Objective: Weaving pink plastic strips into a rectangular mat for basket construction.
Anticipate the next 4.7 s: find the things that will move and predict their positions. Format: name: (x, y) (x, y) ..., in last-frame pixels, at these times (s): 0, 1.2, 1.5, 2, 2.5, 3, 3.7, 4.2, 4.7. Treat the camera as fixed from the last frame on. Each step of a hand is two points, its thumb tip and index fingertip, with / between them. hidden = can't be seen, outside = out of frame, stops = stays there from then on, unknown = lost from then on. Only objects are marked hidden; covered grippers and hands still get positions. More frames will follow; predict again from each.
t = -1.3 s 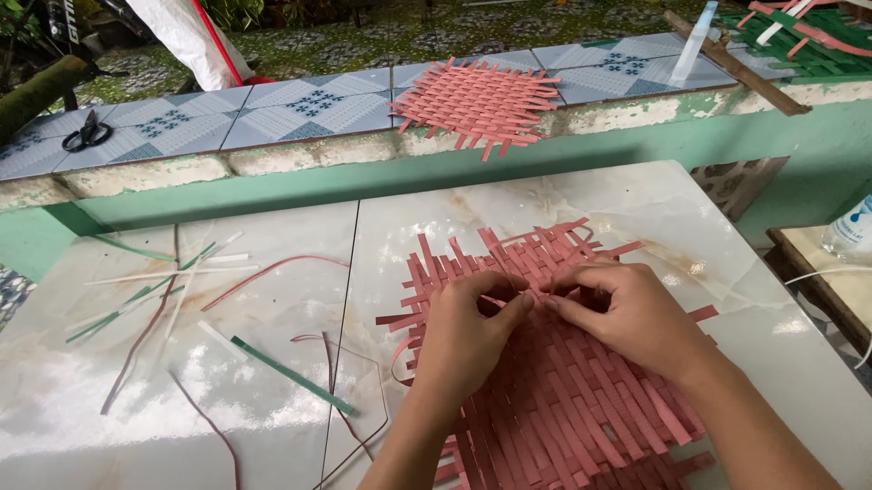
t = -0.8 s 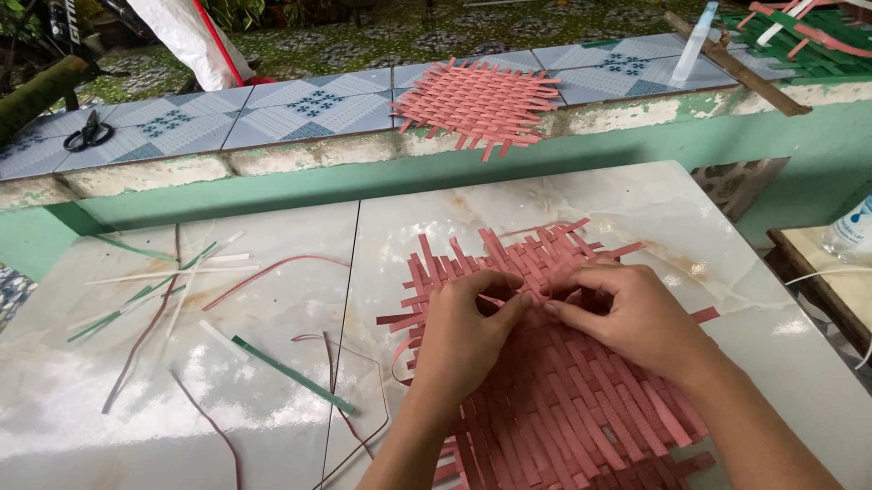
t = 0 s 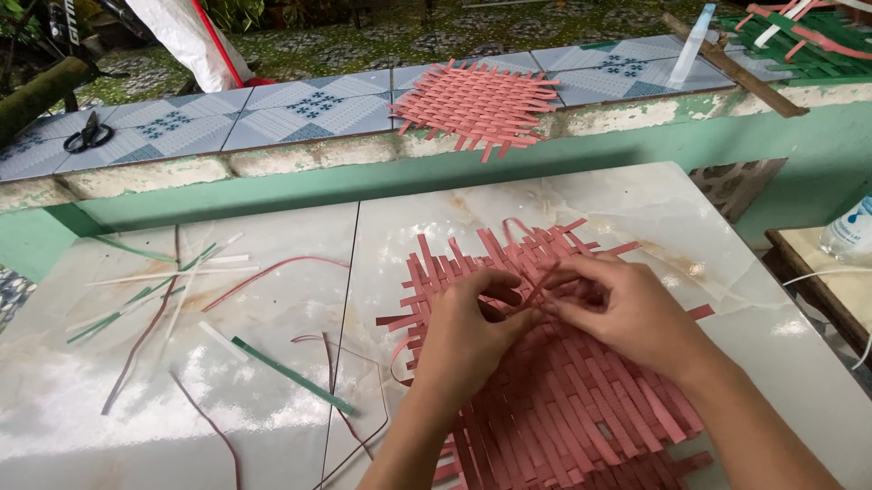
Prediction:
thin pink plastic strip: (534, 272) (520, 266) (527, 253) (508, 252) (522, 247) (532, 270) (531, 275) (542, 293) (539, 288)
left hand: (541, 317)/(521, 289) (491, 288)/(500, 256) (510, 284)/(519, 266) (528, 279)/(513, 287) (541, 288)/(535, 280) (558, 311)/(537, 316) (550, 319)/(543, 318) (541, 325)/(550, 325) (548, 322)/(553, 320)
right hand: (544, 310)/(541, 280) (560, 299)/(546, 248) (547, 282)/(544, 273) (587, 294)/(570, 285) (583, 317)/(578, 308) (622, 285)/(621, 254) (610, 294)/(622, 268) (611, 294)/(622, 267) (586, 309)/(577, 298)

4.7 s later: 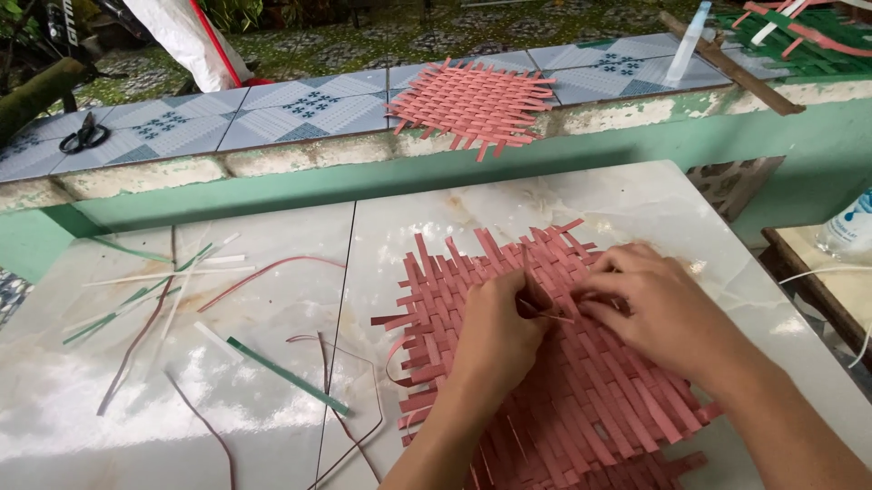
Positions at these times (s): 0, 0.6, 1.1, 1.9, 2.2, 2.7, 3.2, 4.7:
thin pink plastic strip: (531, 286) (543, 307) (555, 304) (567, 301) (570, 302) (536, 288) (527, 285) (529, 286)
left hand: (541, 321)/(546, 319) (548, 328)/(534, 307) (535, 325)/(529, 316) (524, 330)/(533, 316) (520, 332)/(531, 311) (538, 315)/(538, 308) (517, 296)/(518, 289) (526, 288)/(525, 296)
right hand: (579, 307)/(571, 296) (585, 299)/(594, 305) (598, 290)/(601, 294) (612, 284)/(615, 290) (626, 282)/(624, 284) (537, 294)/(525, 269) (539, 297)/(538, 294) (545, 292)/(537, 293)

